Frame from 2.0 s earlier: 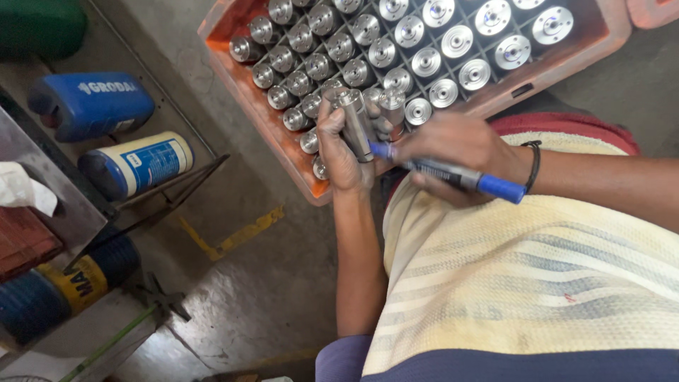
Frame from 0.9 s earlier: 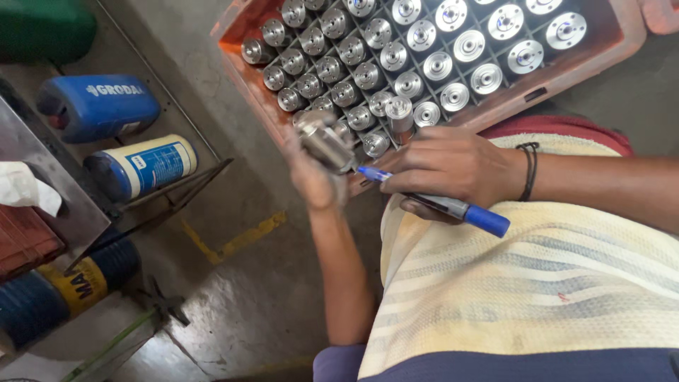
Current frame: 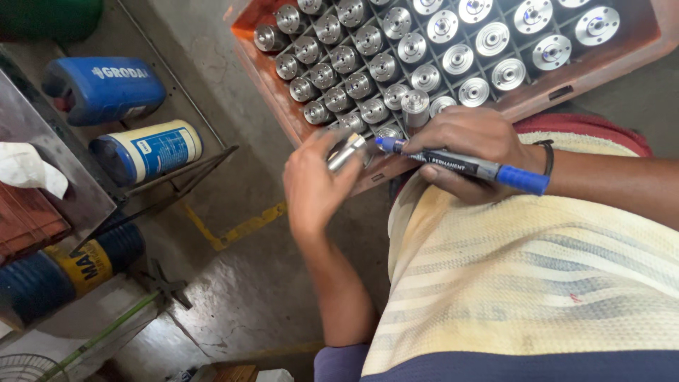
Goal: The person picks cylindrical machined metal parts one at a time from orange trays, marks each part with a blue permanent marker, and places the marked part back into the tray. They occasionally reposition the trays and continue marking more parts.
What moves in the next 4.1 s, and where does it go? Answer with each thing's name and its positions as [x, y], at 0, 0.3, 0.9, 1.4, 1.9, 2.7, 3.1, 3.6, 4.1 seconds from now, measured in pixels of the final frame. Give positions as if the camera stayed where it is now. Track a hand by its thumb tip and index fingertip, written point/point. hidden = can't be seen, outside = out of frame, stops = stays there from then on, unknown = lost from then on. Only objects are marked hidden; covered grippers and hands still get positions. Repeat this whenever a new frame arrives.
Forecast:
blue permanent marker: [463, 164] [462, 157] [443, 204] [440, 197] [459, 167] [449, 177] [439, 186] [442, 172] [446, 160]
machined metal cylinder: [346, 153] [363, 149] stops
machined metal cylinder: hidden [338, 164] [320, 151] [348, 141] [331, 175] [338, 163] stops
machined metal cylinder: [315, 111] [315, 111] [315, 111] [315, 111] [315, 111] [278, 143] [344, 132] [308, 124] hidden
left hand: [351, 145]/[347, 130] [335, 163]/[325, 154] [285, 151]/[314, 127] [340, 131]/[342, 113] [339, 175]/[321, 163] [273, 143]/[271, 115] [315, 117]/[342, 99] [314, 113]/[305, 107] [337, 107]/[308, 95]
right hand: [425, 169]/[414, 148] [425, 161]/[414, 141] [410, 192]/[399, 179] [411, 190]/[404, 177] [424, 168]/[413, 150] [414, 177]/[402, 160] [405, 191]/[395, 175] [409, 176]/[397, 160] [415, 161]/[404, 141]

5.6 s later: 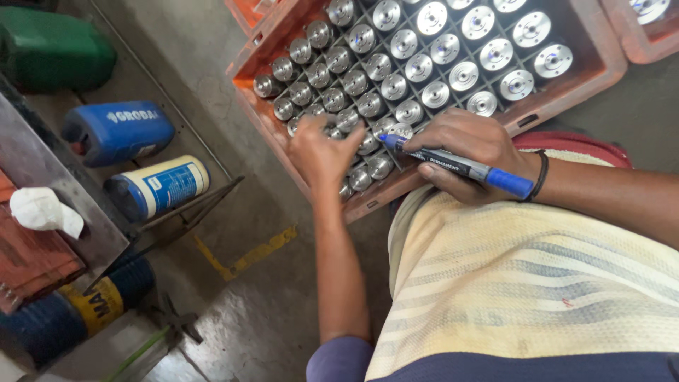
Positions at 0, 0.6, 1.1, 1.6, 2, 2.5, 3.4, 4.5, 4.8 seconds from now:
blue permanent marker: [456, 163] [453, 186] [459, 170] [489, 154] [455, 180] [458, 194] [468, 169] [521, 133] [537, 114]
machined metal cylinder: [346, 121] [363, 137] [337, 130] hidden hidden hidden hidden hidden hidden
machined metal cylinder: [369, 104] [369, 104] [369, 104] [356, 119] [387, 121] [384, 127] hidden hidden hidden
machined metal cylinder: [404, 136] [404, 136] [404, 136] [404, 136] [404, 136] hidden hidden [388, 131] hidden
left hand: [355, 127]/[330, 120] [336, 121]/[360, 106] [349, 127]/[336, 117] [357, 117]/[332, 103] [349, 99]/[379, 91] [362, 110]/[367, 99] [355, 76]/[385, 65] [392, 125]/[377, 131] [411, 95]/[387, 92]
right hand: [425, 166]/[414, 146] [418, 191]/[405, 174] [425, 170]/[416, 155] [448, 154]/[441, 132] [424, 180]/[417, 164] [431, 181]/[423, 168] [438, 165]/[434, 151] [483, 125]/[483, 103] [497, 108]/[497, 83]

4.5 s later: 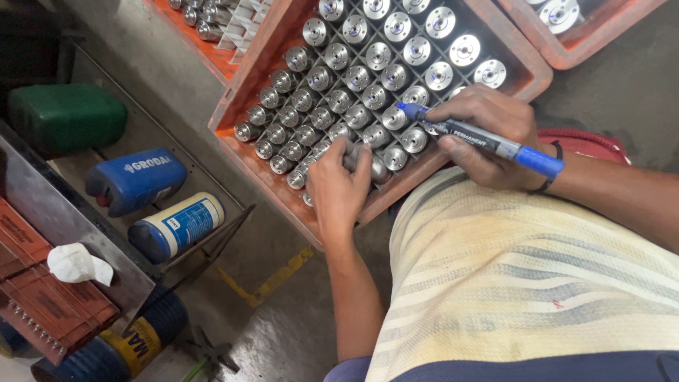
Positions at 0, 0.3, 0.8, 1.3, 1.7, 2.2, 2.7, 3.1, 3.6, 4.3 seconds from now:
blue permanent marker: [481, 138] [490, 120] [464, 154] [481, 132] [517, 86] [533, 85] [500, 114] [508, 107] [513, 71] [477, 122]
machined metal cylinder: hidden [357, 119] [347, 100] [376, 110] [363, 117] hidden hidden hidden hidden hidden
machined metal cylinder: hidden hidden hidden hidden hidden [366, 89] [395, 93] [382, 88] hidden hidden
machined metal cylinder: hidden hidden hidden hidden hidden hidden hidden hidden [350, 73] [384, 82]
left hand: [366, 146]/[355, 153] [380, 115]/[357, 115] [320, 89]/[342, 72] [369, 92]/[364, 77] [373, 112]/[353, 100] [376, 82]/[358, 70] [376, 75]/[382, 62] [401, 77]/[383, 74] [385, 65]/[351, 56] [367, 57]/[369, 45]
right hand: [444, 136]/[440, 116] [451, 120]/[446, 96] [434, 146]/[426, 130] [448, 145]/[435, 128] [476, 95]/[463, 75] [483, 101]/[469, 81] [463, 135]/[451, 117] [469, 117]/[458, 97] [474, 77]/[461, 55] [446, 116]/[432, 97]

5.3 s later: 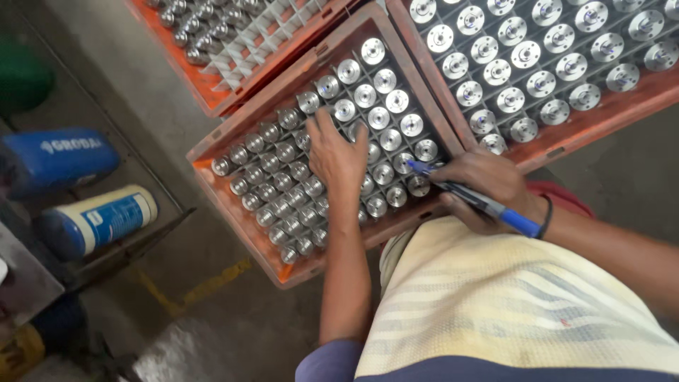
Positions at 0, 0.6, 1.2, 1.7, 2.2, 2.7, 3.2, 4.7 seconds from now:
blue permanent marker: [474, 198] [488, 186] [417, 205] [426, 204] [439, 183] [415, 188] [425, 192] [417, 198]
machined metal cylinder: [344, 109] [342, 110] [353, 140] [354, 145] hidden hidden hidden hidden
machined metal cylinder: [328, 87] [328, 87] [328, 87] [328, 87] [322, 93] [348, 138] [353, 146] [325, 89]
machined metal cylinder: [308, 102] [308, 102] [308, 102] [308, 102] [308, 102] [308, 102] [308, 102] [345, 153]
left hand: [363, 125]/[329, 111] [358, 116]/[328, 106] [327, 125]/[351, 114] [344, 129]/[349, 115] [337, 103]/[310, 92] [323, 119]/[344, 108] [340, 130]/[345, 112] [336, 141]/[338, 128]
right hand: [443, 190]/[438, 174] [459, 175]/[456, 159] [396, 193]/[388, 178] [401, 195]/[394, 182] [411, 179]/[405, 160] [390, 195]/[381, 179] [397, 196]/[390, 180] [389, 202]/[381, 191]

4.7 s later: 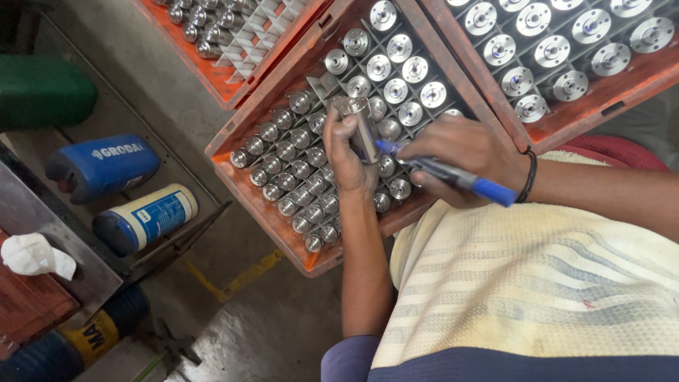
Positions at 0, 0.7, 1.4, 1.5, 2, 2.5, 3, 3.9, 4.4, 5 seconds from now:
blue permanent marker: [446, 172] [448, 160] [433, 189] [439, 171] [435, 166] [423, 196] [432, 191] [448, 166] [439, 169] [450, 161]
machined metal cylinder: [363, 129] [319, 80] stops
machined metal cylinder: [300, 102] [291, 108] [357, 134] [355, 133] [301, 99] stops
machined metal cylinder: hidden hidden hidden hidden [286, 127] [316, 139] [353, 143] hidden hidden hidden
machined metal cylinder: hidden hidden hidden hidden [337, 105] [337, 105] [337, 105] [315, 122] [358, 136] [327, 121]
left hand: [353, 118]/[355, 103] [308, 113]/[282, 103] [343, 116]/[343, 97] [346, 120]/[342, 100] [307, 119]/[289, 112] [295, 129]/[308, 111] [342, 126]/[339, 110] [318, 119]/[303, 102] [331, 113]/[347, 98] [340, 123]/[321, 112]
right hand: [414, 179]/[404, 167] [418, 163]/[407, 145] [409, 180]/[397, 166] [406, 181]/[395, 167] [407, 168]/[395, 153] [399, 188]/[385, 175] [403, 190]/[392, 178] [414, 172]/[402, 156] [409, 181]/[400, 169] [418, 161]/[408, 143]

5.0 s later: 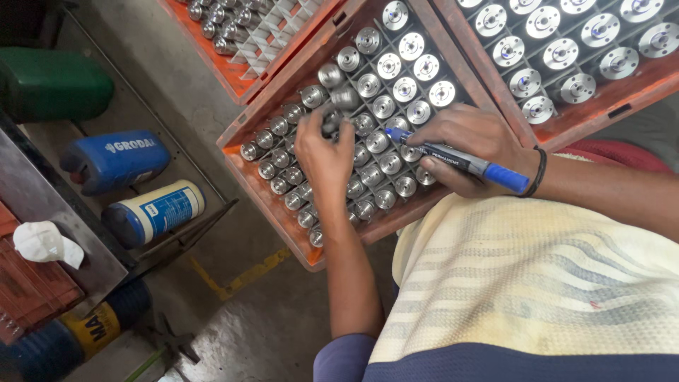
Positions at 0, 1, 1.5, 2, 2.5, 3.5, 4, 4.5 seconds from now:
blue permanent marker: [457, 158] [453, 187] [443, 172] [419, 205] [424, 190] [412, 207] [416, 201] [418, 185]
machined metal cylinder: [332, 124] [369, 138] hidden hidden hidden hidden hidden hidden
machined metal cylinder: hidden hidden hidden [333, 148] [349, 155] hidden hidden hidden
machined metal cylinder: hidden hidden hidden hidden hidden [309, 161] [347, 158] [325, 154]
left hand: [349, 121]/[332, 109] [362, 124]/[360, 105] [367, 146]/[328, 131] [298, 143]/[324, 121] [343, 140]/[337, 124] [278, 156]/[296, 134] [335, 142]/[333, 130] [335, 152]/[315, 140]
right hand: [426, 158]/[416, 140] [421, 186]/[412, 174] [413, 174]/[404, 157] [394, 196]/[383, 187] [398, 195]/[385, 185] [391, 201]/[375, 187] [393, 199]/[382, 189] [395, 188]/[381, 174]

